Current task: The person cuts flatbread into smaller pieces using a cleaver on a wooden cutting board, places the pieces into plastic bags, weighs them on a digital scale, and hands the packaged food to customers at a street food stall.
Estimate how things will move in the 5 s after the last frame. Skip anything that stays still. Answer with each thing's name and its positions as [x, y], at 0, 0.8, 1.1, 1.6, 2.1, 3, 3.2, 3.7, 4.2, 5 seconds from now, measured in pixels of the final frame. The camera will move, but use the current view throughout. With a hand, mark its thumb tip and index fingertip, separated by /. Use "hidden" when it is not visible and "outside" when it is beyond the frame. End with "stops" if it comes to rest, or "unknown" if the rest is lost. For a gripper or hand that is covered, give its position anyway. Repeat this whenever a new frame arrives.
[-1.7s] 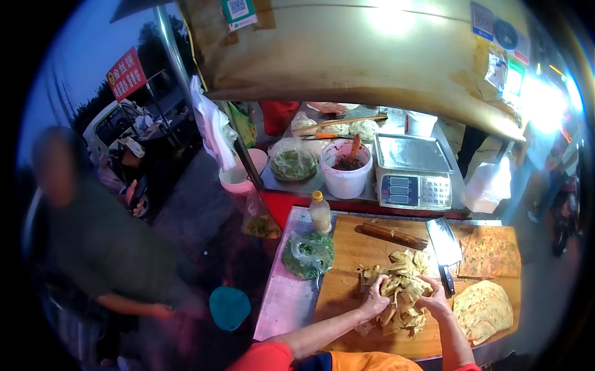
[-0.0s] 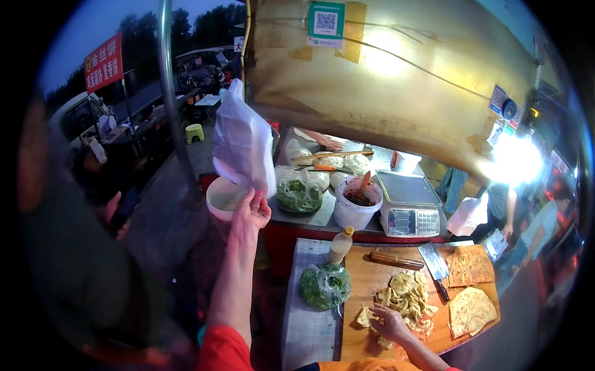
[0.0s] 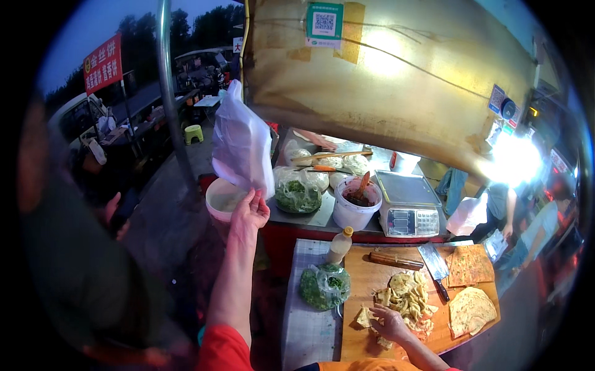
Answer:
clear plastic bag: [244, 153] [242, 162] [245, 157] [246, 163] [308, 286] [434, 339] [434, 339] [431, 324] [404, 333] [409, 339]
left hand: [253, 189]/[256, 192] [229, 197]/[229, 194] [228, 195]/[232, 194] [253, 222]/[262, 213] [293, 305]/[308, 289] [427, 326]/[424, 322] [431, 322]/[428, 318] [429, 322]/[428, 322] [413, 327]/[399, 319] [406, 337]/[403, 338]
right hand: [373, 321]/[372, 310] [331, 286]/[327, 276] [259, 195]/[278, 192] [242, 209]/[262, 208] [337, 330]/[344, 327] [453, 339]/[449, 338] [445, 351]/[441, 352] [445, 327]/[438, 328] [424, 331]/[422, 334] [420, 336]/[421, 338]

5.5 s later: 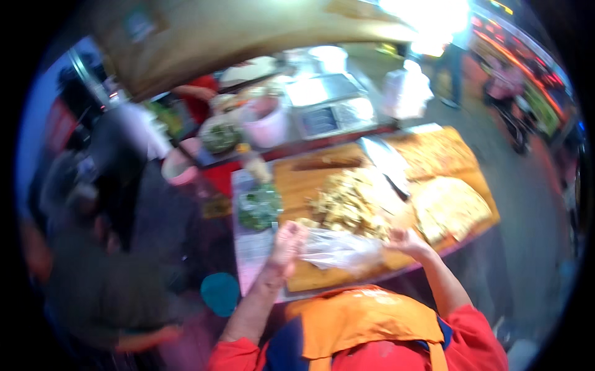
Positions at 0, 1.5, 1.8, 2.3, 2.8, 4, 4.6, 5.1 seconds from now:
clear plastic bag: [340, 250] [376, 263] [315, 243] [353, 246] [357, 239] [350, 199] [351, 197] [349, 214]
pile of chopped flatbread pieces: [350, 202] [350, 202] [350, 202] [350, 202] [350, 202] [351, 195] [351, 203] [348, 223]
left hand: [305, 229]/[302, 230] [361, 281]/[346, 278] [297, 268]/[287, 248] [331, 266]/[329, 241] [344, 253]/[332, 218] [325, 208]/[343, 182] [334, 204]/[344, 172] [337, 216]/[343, 195]
right hand: [391, 245]/[397, 225] [384, 286]/[389, 255] [329, 259]/[311, 241] [360, 263]/[371, 231] [373, 249]/[379, 225] [374, 205]/[373, 185] [368, 210]/[366, 172] [360, 215]/[353, 192]

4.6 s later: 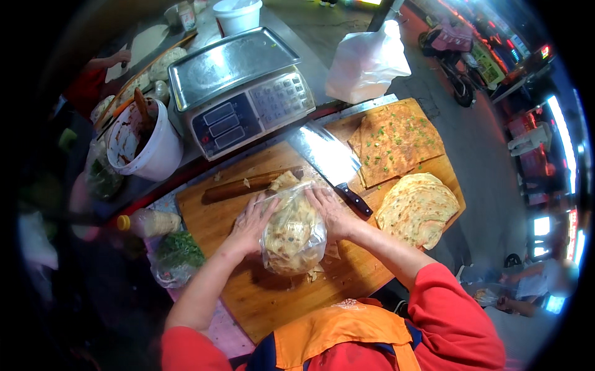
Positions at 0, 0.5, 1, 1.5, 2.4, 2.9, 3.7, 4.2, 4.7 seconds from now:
clear plastic bag: [293, 232] [297, 261] [295, 268] [254, 228] [256, 243] [254, 249] [235, 240] [240, 259] [241, 269]
pile of chopped flatbread pieces: [293, 232] [297, 263] [300, 271] [275, 229] [266, 240] [260, 242] [239, 227] [243, 238] [239, 249]
left hand: [273, 245]/[277, 198] [282, 264]/[282, 236] [286, 273]/[273, 253] [256, 248]/[263, 240] [231, 277]/[235, 276] [280, 300]/[270, 298] [213, 239]/[209, 250] [197, 279]/[196, 294] [213, 291]/[212, 295]
right hand: [319, 241]/[308, 190] [311, 256]/[296, 230] [306, 263]/[292, 239] [283, 235]/[286, 233] [311, 226]/[315, 224] [307, 275]/[305, 271] [246, 178]/[246, 182] [271, 179]/[271, 169] [280, 282]/[287, 241]

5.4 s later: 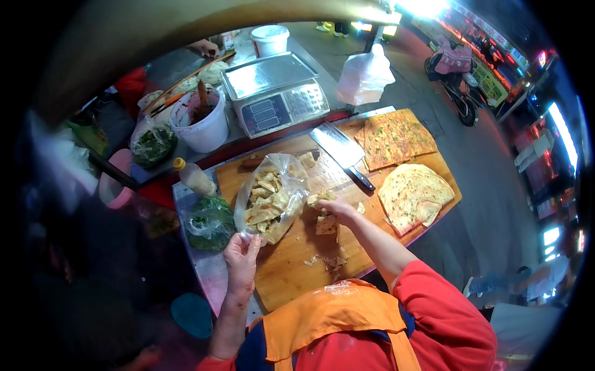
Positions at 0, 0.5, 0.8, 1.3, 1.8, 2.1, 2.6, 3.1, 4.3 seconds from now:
clear plastic bag: [271, 198] [260, 197] [263, 194] [268, 197] [266, 198] [261, 205] [277, 206] [275, 208] [282, 198]
pile of chopped flatbread pieces: [268, 201] [260, 202] [258, 201] [263, 202] [261, 203] [263, 209] [272, 211] [272, 215] [278, 203]
left hand: [259, 237]/[258, 239] [271, 237]/[268, 241] [270, 238]/[269, 241] [265, 244]/[266, 245] [267, 242]/[252, 221] [273, 244]/[262, 225] [269, 254]/[259, 237] [269, 257]/[259, 241] [279, 230]/[276, 214]
right hand: [316, 205]/[318, 203] [270, 183]/[268, 182] [259, 191]/[260, 196] [309, 163]/[306, 152] [331, 195]/[333, 193] [313, 231]/[311, 210] [344, 220]/[356, 204] [323, 278]/[318, 250] [250, 214]/[248, 212]

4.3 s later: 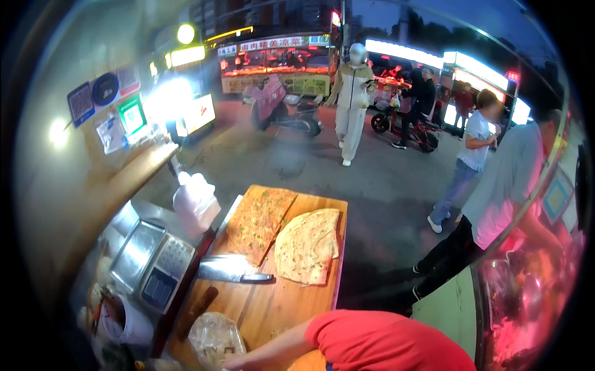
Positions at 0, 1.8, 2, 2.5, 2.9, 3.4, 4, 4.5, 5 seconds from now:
clear plastic bag: [217, 340] [236, 354] [244, 347] [242, 350] [240, 353] [241, 354] [246, 346] stops
pile of chopped flatbread pieces: [218, 346] [238, 358] [245, 349] [243, 353] [242, 356] [242, 357] [248, 348] stops
steel cleaver with black handle: [231, 270] [231, 270] [231, 270] [231, 270] [231, 270] [231, 270] [232, 268] [295, 240] [313, 243]
left hand: [231, 364]/[221, 355] outside/[198, 368] [239, 363]/[220, 350] [250, 365]/[229, 356] [232, 362]/[234, 359] [233, 363]/[224, 357] [282, 367]/[279, 364] [322, 326]/[321, 325] [304, 284]/[298, 285]
right hand: [211, 364]/[210, 363] [223, 355]/[214, 347] outside outside/[233, 369] [238, 362]/[229, 358] [258, 343]/[255, 338] [257, 279]/[250, 268] [322, 247]/[325, 247] [335, 250]/[339, 247]

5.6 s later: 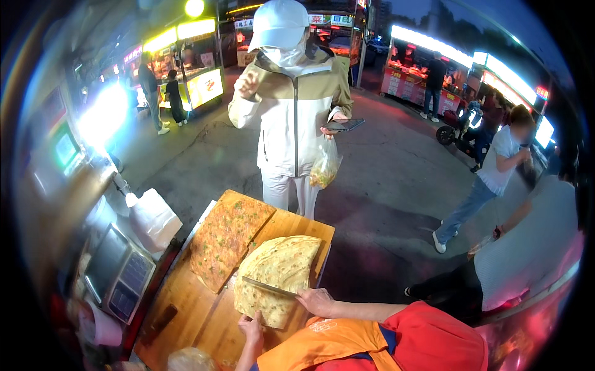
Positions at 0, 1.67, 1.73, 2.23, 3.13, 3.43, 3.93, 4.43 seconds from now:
steel cleaver with black handle: [270, 288] [270, 286] [270, 286] [261, 284] [244, 279] [273, 289] [254, 287] [273, 294]
cut portion of pale flatbread: hidden hidden hidden hidden [271, 308] [282, 304] [271, 305] [152, 290]
left hand: [259, 311]/[258, 314] [234, 320]/[248, 317] [234, 320]/[248, 317] [246, 315]/[242, 314] [264, 299]/[251, 291] [296, 313]/[263, 295] [275, 315]/[259, 296] [155, 296]/[140, 284]
right hand: [298, 299]/[302, 295] [296, 296]/[303, 293] [296, 296]/[303, 293] [286, 291]/[293, 288] [268, 286]/[274, 282] [310, 300]/[316, 296] [282, 293]/[286, 289] [302, 302]/[308, 298]

